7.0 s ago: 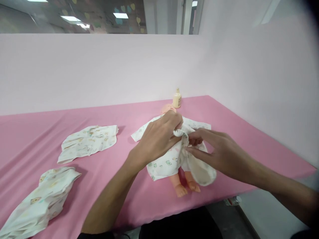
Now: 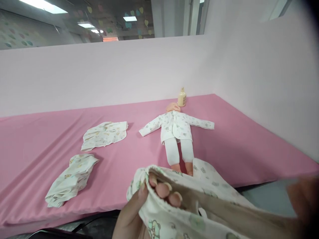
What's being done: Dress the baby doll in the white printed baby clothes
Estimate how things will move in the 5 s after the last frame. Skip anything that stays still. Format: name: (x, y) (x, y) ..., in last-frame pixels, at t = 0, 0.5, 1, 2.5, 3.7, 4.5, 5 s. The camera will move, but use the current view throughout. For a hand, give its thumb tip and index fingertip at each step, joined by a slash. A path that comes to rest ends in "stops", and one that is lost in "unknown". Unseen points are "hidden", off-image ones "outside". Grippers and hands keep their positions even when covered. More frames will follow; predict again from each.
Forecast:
white printed baby pants: (189, 206) (184, 205) (179, 204) (173, 190) (169, 179) (172, 174) (170, 172)
left hand: (150, 178)/(151, 180) (159, 185)/(161, 180) (164, 191)/(168, 190) (158, 177)/(166, 165) (164, 168)/(171, 159) (160, 170)/(168, 160) (164, 169)/(170, 160)

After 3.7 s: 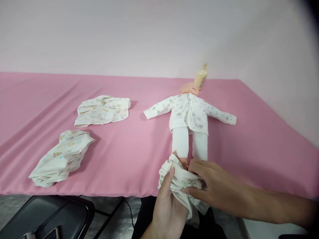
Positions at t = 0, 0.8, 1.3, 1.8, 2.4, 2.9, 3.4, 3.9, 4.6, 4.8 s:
white printed baby pants: (180, 183) (183, 175) (182, 174) (181, 168) (182, 170) (180, 168) (182, 165) (184, 165) (183, 165) (183, 168)
right hand: (186, 187)/(186, 180) (191, 150)/(192, 151) (185, 168)/(184, 153) (182, 138)/(190, 141) (190, 164)/(184, 139) (193, 148)/(192, 146) (193, 139)/(190, 136) (191, 139)/(187, 132) (190, 182)/(193, 140) (192, 181)/(192, 142)

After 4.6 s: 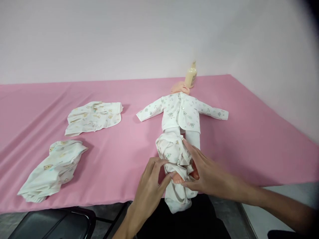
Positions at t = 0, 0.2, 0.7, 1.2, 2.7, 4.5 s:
white printed baby pants: (176, 166) (177, 168) (177, 166) (176, 163) (177, 159) (196, 177)
left hand: (170, 172)/(169, 163) (164, 176)/(166, 166) (166, 175)/(167, 152) (164, 159)/(163, 149) (170, 127)/(166, 130) unknown
right hand: (184, 182)/(184, 139) (186, 180)/(183, 141) (186, 170)/(184, 135) (185, 159)/(184, 129) (194, 203)/(195, 189) (203, 159)/(196, 150)

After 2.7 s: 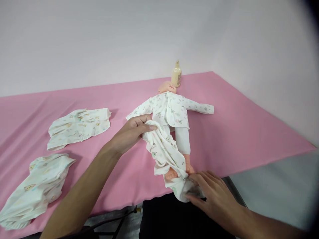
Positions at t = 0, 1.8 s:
white printed baby pants: (168, 157) (187, 171)
right hand: (189, 196)/(188, 182) (191, 153)/(185, 145)

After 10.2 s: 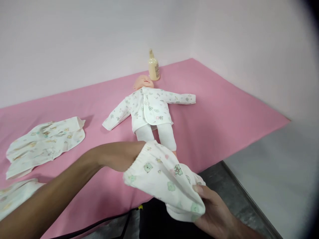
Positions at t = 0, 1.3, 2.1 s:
white printed baby pants: (165, 179) (167, 178) (159, 193)
right hand: (192, 187)/(175, 170) (169, 172)/(163, 156) (158, 203)/(159, 188)

